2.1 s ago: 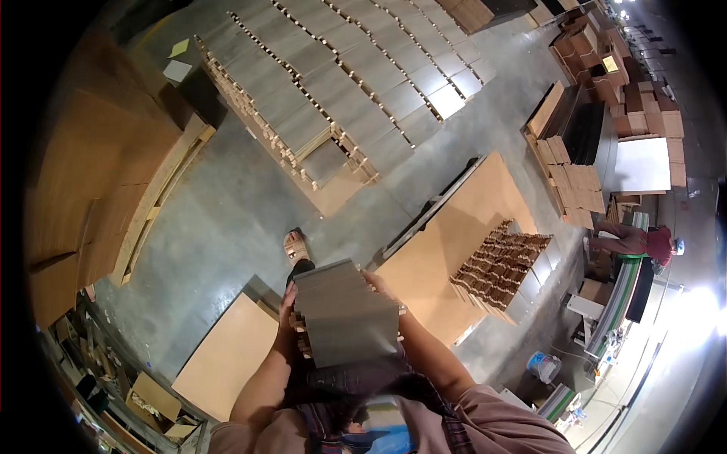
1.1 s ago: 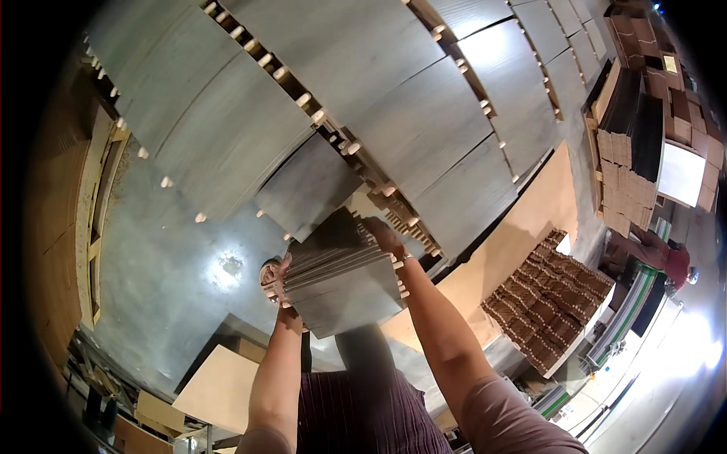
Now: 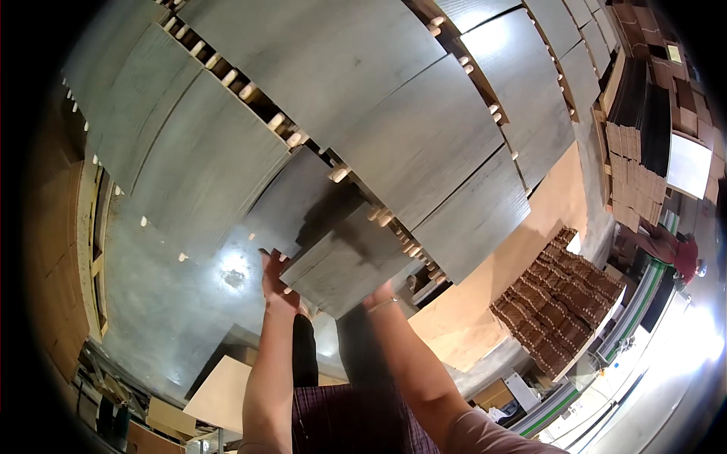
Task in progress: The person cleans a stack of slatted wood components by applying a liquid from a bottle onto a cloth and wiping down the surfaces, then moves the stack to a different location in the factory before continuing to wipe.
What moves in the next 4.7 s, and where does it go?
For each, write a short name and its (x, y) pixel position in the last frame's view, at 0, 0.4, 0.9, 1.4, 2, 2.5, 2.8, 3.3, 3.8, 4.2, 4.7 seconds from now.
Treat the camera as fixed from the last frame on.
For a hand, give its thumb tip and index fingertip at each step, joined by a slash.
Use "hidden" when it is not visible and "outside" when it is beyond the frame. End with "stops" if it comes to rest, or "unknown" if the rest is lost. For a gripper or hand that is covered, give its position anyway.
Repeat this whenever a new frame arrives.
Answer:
stack of grey doweled wood panels: (344, 263) (344, 259) (356, 268) (344, 303) (291, 228) (346, 260) (348, 262) (348, 272) (300, 259) (286, 231) (288, 233)
left hand: (263, 250)/(286, 239) (252, 258)/(257, 246) (324, 298)/(304, 259) (312, 337)/(294, 293) (257, 259)/(242, 227) (311, 281)/(305, 261) (317, 284)/(310, 280) (321, 301)/(303, 276) (259, 326)/(221, 284) (273, 306)/(236, 259) (240, 300)/(265, 268)
right hand: (382, 249)/(360, 242) (397, 254)/(373, 244) (375, 283)/(369, 257) (351, 328)/(360, 283) (317, 256)/(325, 236) (359, 258)/(358, 244) (357, 263)/(362, 249) (356, 296)/(366, 271) (307, 321)/(328, 268) (298, 292)/(315, 235) (344, 256)/(304, 242)

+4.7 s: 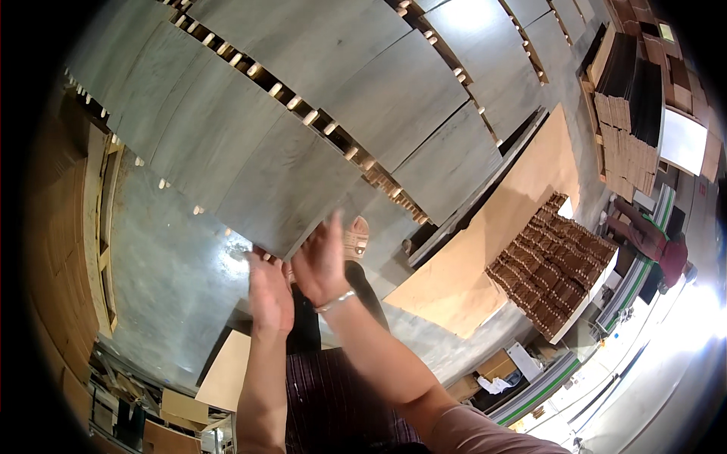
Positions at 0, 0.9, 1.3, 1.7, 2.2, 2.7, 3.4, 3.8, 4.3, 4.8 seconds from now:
stack of grey doweled wood panels: (290, 191) (303, 189) (314, 183) (314, 183) (314, 183) hidden hidden hidden hidden hidden
left hand: (249, 250)/(270, 225) (290, 219)/(297, 207) (286, 262)/(289, 259) (255, 348)/(261, 354) (224, 329)/(225, 326) (354, 312)/(346, 308) (477, 368)/(476, 360) (510, 364)/(511, 358) (511, 398)/(510, 394) (521, 413)/(521, 411)
right hand: (340, 208)/(304, 201) (370, 192)/(348, 185) (370, 205)/(352, 220) (357, 241)/(359, 250) (416, 391)/(418, 388) (333, 439)/(326, 437) (416, 433)/(410, 428) (419, 419)/(414, 417) (430, 401)/(424, 400) (480, 418)/(479, 416)

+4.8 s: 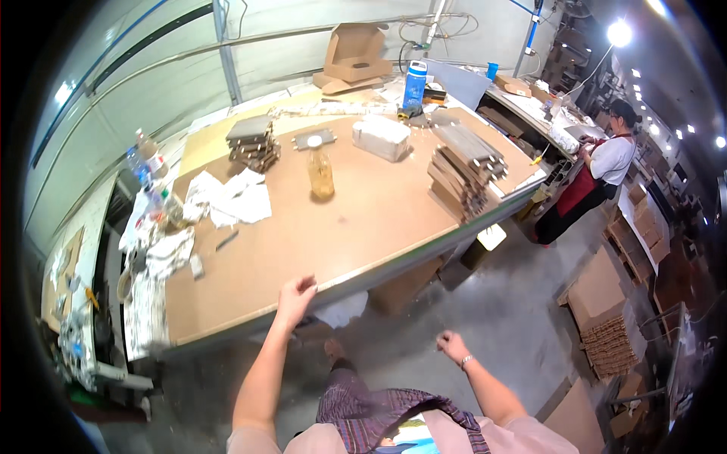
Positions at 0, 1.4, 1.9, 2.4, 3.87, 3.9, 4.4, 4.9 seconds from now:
stack of grey doweled wood panels: (466, 168) (465, 174) (471, 185) (435, 207) (267, 208) (267, 209) (269, 214) (270, 222)
left hand: (316, 286)/(313, 276) (429, 165)/(434, 178) (443, 181)/(445, 201) (397, 205)/(406, 216) (245, 279)/(239, 260) (248, 287)/(240, 261) (256, 291)/(258, 248) (268, 297)/(272, 254)
right hand: (439, 341)/(439, 345) (488, 220)/(480, 218) unknown

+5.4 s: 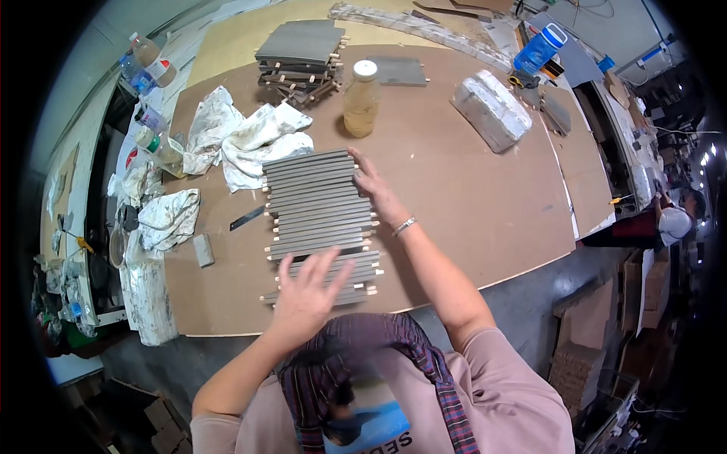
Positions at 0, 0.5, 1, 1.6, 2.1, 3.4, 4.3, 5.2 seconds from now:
stack of grey doweled wood panels: (318, 225) (316, 237) (318, 236) (318, 236) (318, 236) (326, 250) (318, 238) (327, 240)
stained white cloth: (265, 142) (265, 142) (273, 145) (262, 146) (268, 141) (300, 172) (236, 182) (309, 190)
white-capped bottle of yellow liquid: (361, 102) (361, 102) (361, 102) (309, 106) (319, 104) (387, 123) stops
left hand: (326, 305)/(342, 267) (251, 210)/(261, 194) (252, 147)/(246, 136) (241, 138)/(242, 131) (248, 146)/(259, 130) (323, 195)/(337, 178) (234, 206)/(244, 197) (316, 228)/(323, 203)
right hand: (357, 177)/(350, 152) (354, 191)/(355, 164) (377, 168)/(379, 153) (326, 122)/(321, 87) (302, 125)/(295, 110) (355, 175)/(351, 162) (352, 173)/(346, 164) (361, 175)/(354, 161)

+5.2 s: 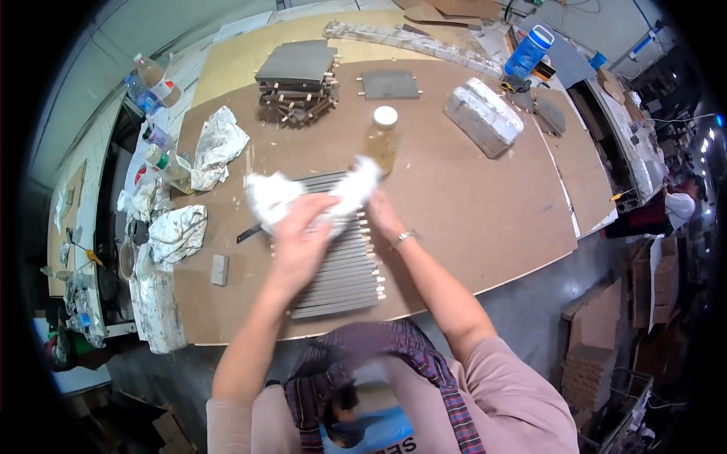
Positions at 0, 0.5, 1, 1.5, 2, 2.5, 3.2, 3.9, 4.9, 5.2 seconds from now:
stained white cloth: (309, 201) (320, 210) (300, 189) (290, 208) (267, 195) (286, 205) (306, 204) (264, 184) (329, 179) (315, 187)
white-capped bottle of yellow liquid: (382, 142) (382, 142) (382, 142) (382, 142) (382, 142) (373, 140) (364, 134) (404, 148) stops
left hand: (317, 237)/(323, 213) (313, 238)/(328, 223) (263, 191)/(277, 176) (235, 214)/(236, 195) (219, 209)/(231, 189) (264, 191)/(273, 177) (276, 179)/(296, 173) (217, 176)/(237, 169) (312, 227)/(328, 205) (313, 230)/(324, 212)
right hand: (359, 187)/(353, 174) (348, 191)/(344, 179) (301, 197)/(302, 179) (323, 182)/(316, 155) (342, 144)/(352, 132) (360, 157)/(377, 122) (367, 142)/(353, 128) (389, 166)/(402, 136) (345, 190)/(342, 179) (349, 187)/(342, 184)

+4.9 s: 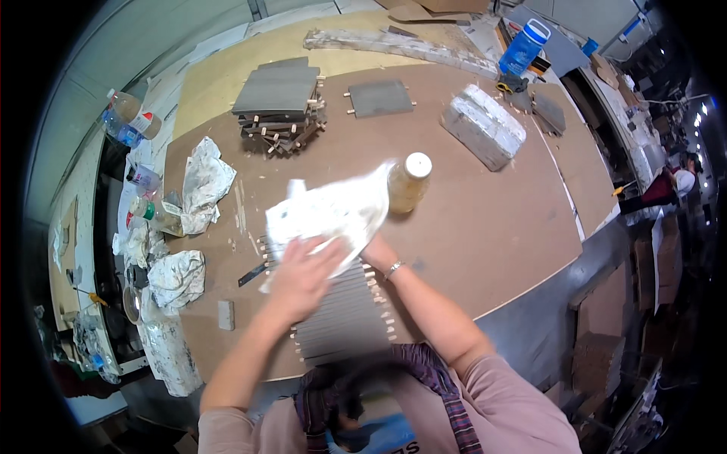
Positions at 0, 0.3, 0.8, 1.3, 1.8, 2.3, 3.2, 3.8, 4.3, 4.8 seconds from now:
stack of grey doweled wood panels: (335, 295) (334, 297) (331, 294) (331, 295) (325, 287) (331, 289) (322, 284) (317, 275) (318, 281) (321, 282)
stained white cloth: (327, 218) (313, 232) (318, 250) (336, 240) (278, 272) (286, 269) (337, 297) (352, 292) (343, 304) (229, 334)
left hand: (315, 271)/(329, 246) (317, 276)/(326, 258) (316, 290)/(329, 277) (324, 286)/(339, 274) (274, 313)/(280, 303) (314, 319)/(320, 298) (322, 340)/(330, 323) (336, 328)/(338, 311) (352, 341)/(360, 331) (223, 353)/(220, 341)
right hand: (345, 221)/(340, 209) (349, 218)/(340, 212) (343, 236)/(343, 210) (345, 235)/(341, 218) (352, 228)/(351, 204) (363, 277)/(353, 248) (364, 349)/(369, 277) (363, 346)/(355, 288) (361, 340)/(362, 285) (372, 241)/(370, 211)

